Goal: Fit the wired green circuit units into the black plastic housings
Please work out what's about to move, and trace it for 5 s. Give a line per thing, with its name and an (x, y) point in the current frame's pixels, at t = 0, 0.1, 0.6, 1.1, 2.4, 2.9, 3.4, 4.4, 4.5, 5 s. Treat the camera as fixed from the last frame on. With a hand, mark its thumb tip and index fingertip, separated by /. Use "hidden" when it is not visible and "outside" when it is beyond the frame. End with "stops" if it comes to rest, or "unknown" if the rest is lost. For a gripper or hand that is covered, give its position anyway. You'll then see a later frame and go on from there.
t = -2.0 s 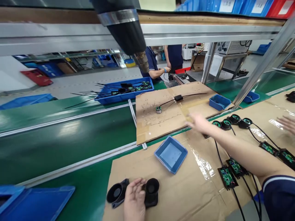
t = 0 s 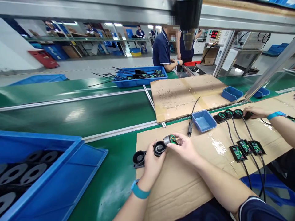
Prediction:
wired green circuit unit: (171, 139) (171, 139) (165, 147) (166, 148) (164, 148) (169, 143) (167, 147) (163, 147) (163, 147) (163, 143)
left hand: (165, 149)/(158, 141) (164, 150)/(158, 142) (162, 153)/(162, 143) (164, 153)/(163, 143) (167, 153)/(163, 143) (167, 151)/(163, 142) (165, 153)/(164, 143) (167, 153)/(163, 142) (165, 154)/(163, 141) (167, 158)/(153, 139)
right hand: (168, 145)/(170, 135) (167, 146)/(170, 137) (161, 156)/(164, 144) (162, 156)/(164, 146) (166, 154)/(165, 149) (170, 147)/(171, 146) (165, 156)/(164, 143) (162, 158)/(162, 145) (162, 158)/(161, 146) (162, 149)/(161, 140)

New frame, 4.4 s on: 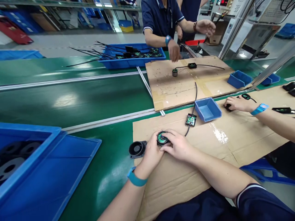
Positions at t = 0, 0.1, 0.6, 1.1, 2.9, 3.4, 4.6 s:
black plastic housing: (162, 139) (163, 138) (162, 134) (160, 139) (253, 108) stops
black plastic housing: (137, 149) (137, 149) (137, 149) (140, 149) hidden (163, 134) (163, 131)
wired green circuit unit: (163, 138) (163, 138) (163, 134) (160, 139) (256, 107) stops
wired green circuit unit: (175, 72) (175, 72) (175, 72) (175, 72) (175, 72) (175, 72) (182, 92)
small blue plastic bin: (208, 110) (208, 110) (208, 110) (208, 110) (208, 110) (217, 108) (219, 109)
left hand: (166, 143)/(162, 131) (164, 144)/(162, 131) (168, 150)/(151, 130) (150, 146)/(138, 130) unknown
right hand: (162, 149)/(161, 136) (161, 148)/(161, 136) (162, 140)/(161, 130) (157, 147)/(158, 137) (252, 110)/(254, 107) (224, 107)/(222, 105) (180, 95)/(182, 89)

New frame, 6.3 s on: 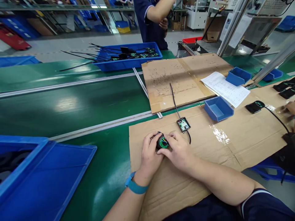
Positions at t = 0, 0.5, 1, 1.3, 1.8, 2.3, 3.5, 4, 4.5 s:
black plastic housing: (161, 142) (160, 141) (159, 142) (158, 142) (163, 138) (158, 139) (161, 146) (166, 149) hidden
wired green circuit unit: (164, 142) (161, 141) (159, 141) (159, 141) (163, 137) (158, 139) (165, 144) (167, 148) hidden
left hand: (161, 144)/(161, 134) (159, 145)/(162, 134) (154, 145)/(157, 135) (165, 147)/(159, 134) (132, 133)/(142, 133) (132, 132)/(143, 134) (130, 135)/(142, 132) (129, 136)/(141, 133) unknown
right hand: (157, 151)/(161, 135) (159, 148)/(159, 138) (157, 148)/(159, 139) (158, 147)/(159, 139) (156, 145)/(161, 137) (154, 148)/(157, 137) (156, 153)/(161, 138) (159, 155)/(162, 143) unknown

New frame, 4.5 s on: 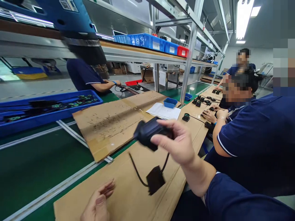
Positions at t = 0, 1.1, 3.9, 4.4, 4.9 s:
black plastic housing: (150, 133) (141, 152) (184, 122) stops
wired green circuit unit: (165, 131) (142, 150) (185, 119) stops
right hand: (147, 143)/(151, 127) (139, 157)/(139, 148) (142, 188)/(145, 183) (101, 206)/(102, 166) (111, 193)/(107, 186)

